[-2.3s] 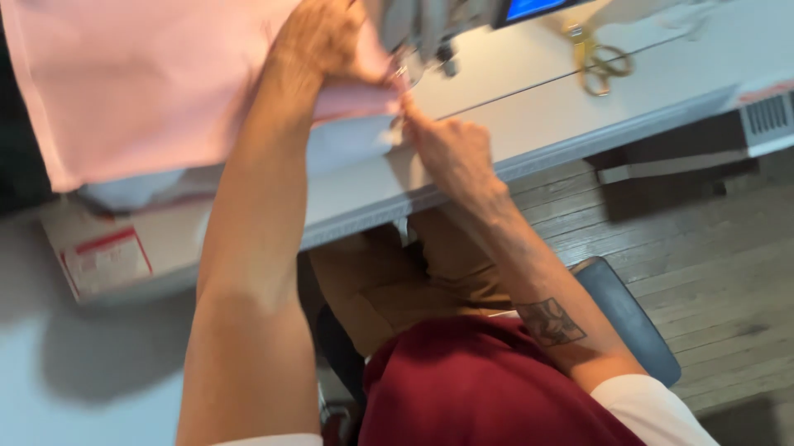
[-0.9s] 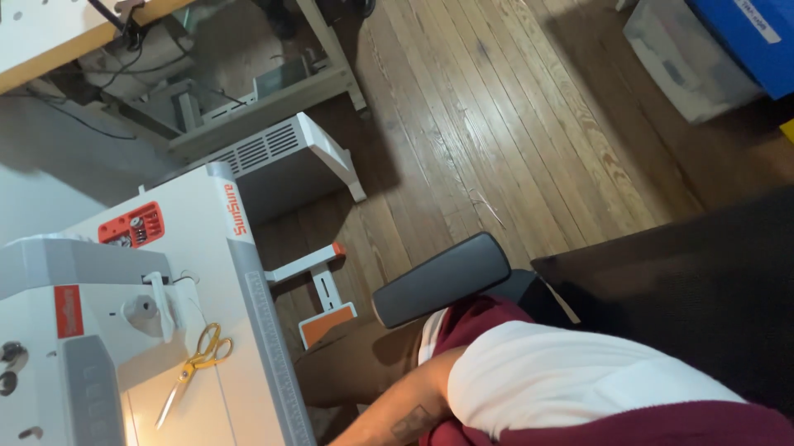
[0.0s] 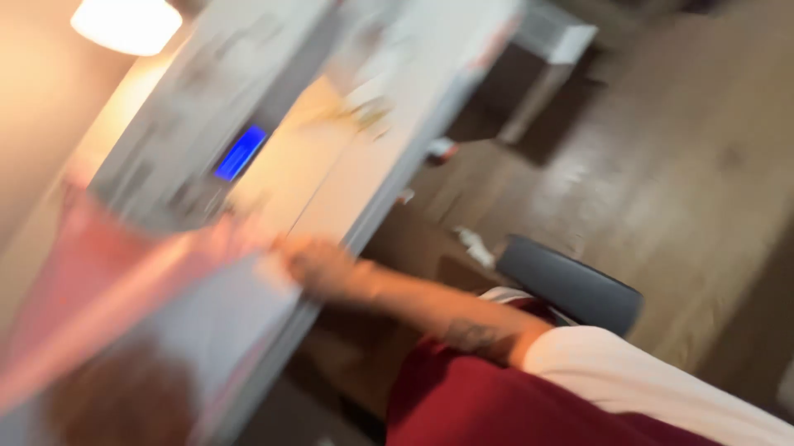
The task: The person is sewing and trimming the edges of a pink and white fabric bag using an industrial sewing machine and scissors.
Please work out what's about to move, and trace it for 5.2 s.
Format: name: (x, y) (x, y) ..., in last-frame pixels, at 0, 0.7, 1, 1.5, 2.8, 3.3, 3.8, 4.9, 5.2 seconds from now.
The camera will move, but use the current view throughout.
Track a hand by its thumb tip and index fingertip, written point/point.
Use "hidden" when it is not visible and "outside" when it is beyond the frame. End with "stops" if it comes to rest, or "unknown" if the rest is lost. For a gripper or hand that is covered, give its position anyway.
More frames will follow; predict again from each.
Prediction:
pink and white fabric bag: (130, 310) (71, 335) (56, 333) (49, 327) (48, 346) (35, 349) (38, 343) (42, 330) (37, 333)
right hand: (294, 268)/(283, 246) (243, 277)/(230, 265) (237, 272)/(235, 266) (236, 268)/(228, 261) (229, 260)/(215, 253) (231, 266)/(209, 259) (235, 259)/(211, 249) (356, 143)/(344, 97) (354, 131)/(345, 103)

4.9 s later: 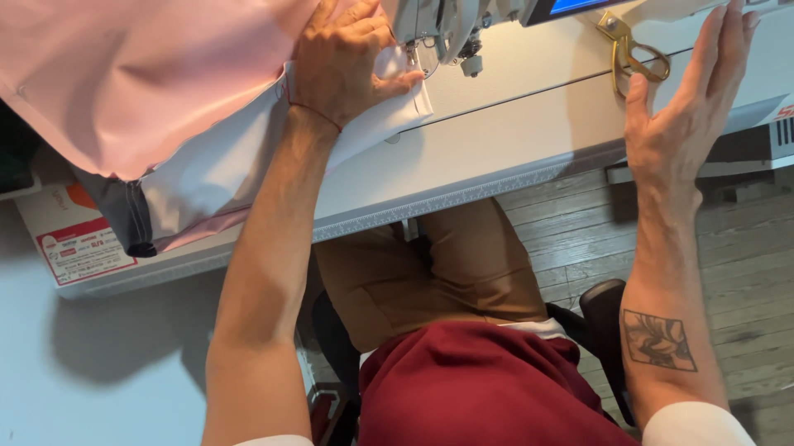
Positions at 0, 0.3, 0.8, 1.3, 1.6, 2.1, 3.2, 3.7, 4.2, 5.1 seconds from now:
pink and white fabric bag: (192, 81) (185, 81) (181, 79) (177, 79) (176, 76) (178, 79) (206, 69) (205, 59) (199, 46) (171, 71)
gold-handled scissors: (622, 42) (622, 42) (622, 42) (622, 42) (622, 42) (622, 42) (622, 42) (622, 42) (622, 42) (599, 92)
left hand: (410, 79)/(385, 52) (411, 78)/(386, 48) (412, 80)/(395, 50) (416, 84)/(394, 49) (417, 85)/(393, 46) (417, 85)/(392, 45) (426, 81)/(398, 30) (421, 88)/(401, 32) (420, 91)/(397, 42) (356, 108)/(341, 100)
right hand: (642, 90)/(711, 23) (646, 75)/(675, 33) (631, 86)/(663, 37) (622, 84)/(658, 39) (621, 84)/(660, 40) (627, 90)/(688, 31) unknown

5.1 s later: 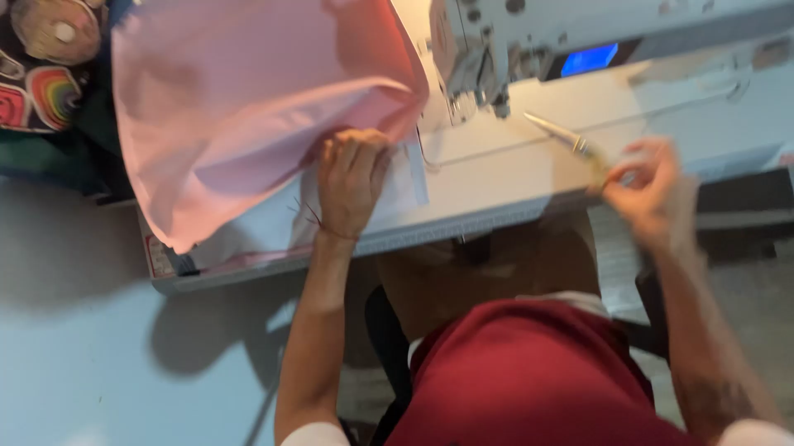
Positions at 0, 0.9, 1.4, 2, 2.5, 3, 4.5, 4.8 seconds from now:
pink and white fabric bag: (261, 124) (262, 115) (262, 118) (262, 119) (272, 140) (287, 164) (282, 177) (320, 249)
gold-handled scissors: (588, 154) (450, 215) (474, 217) (466, 212) (500, 231) (504, 262) (691, 182) (691, 182)
left hand: (394, 155)/(384, 149) (391, 153)/(383, 149) (393, 157)/(384, 151) (403, 165)/(400, 151) (427, 181)/(426, 175) (420, 228)/(419, 231) (389, 239)/(379, 228) (202, 400)/(209, 386)
right hand: (594, 187)/(612, 166) (482, 233)/(453, 259) (490, 237)/(475, 257) (475, 233)/(464, 253) (508, 256)/(496, 271) (537, 270)/(512, 287) (632, 191)/(625, 168) (518, 238)/(492, 220)

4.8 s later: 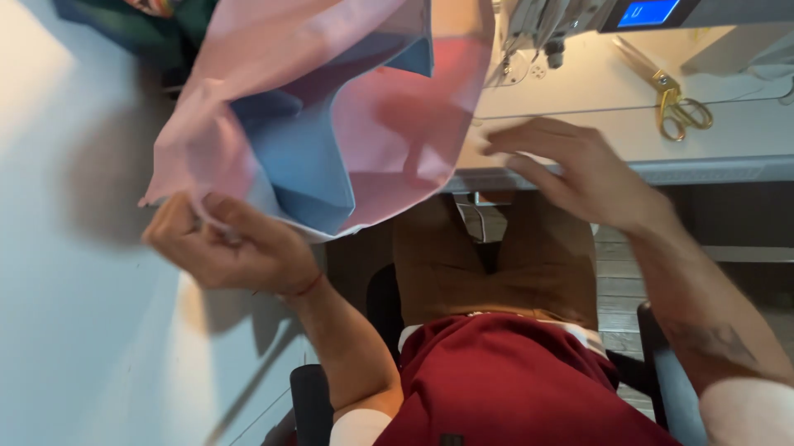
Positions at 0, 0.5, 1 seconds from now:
pink and white fabric bag: (329, 111) (348, 272) (537, 304)
left hand: (208, 193)/(215, 200) (494, 354)/(475, 320) (473, 213)/(469, 182)

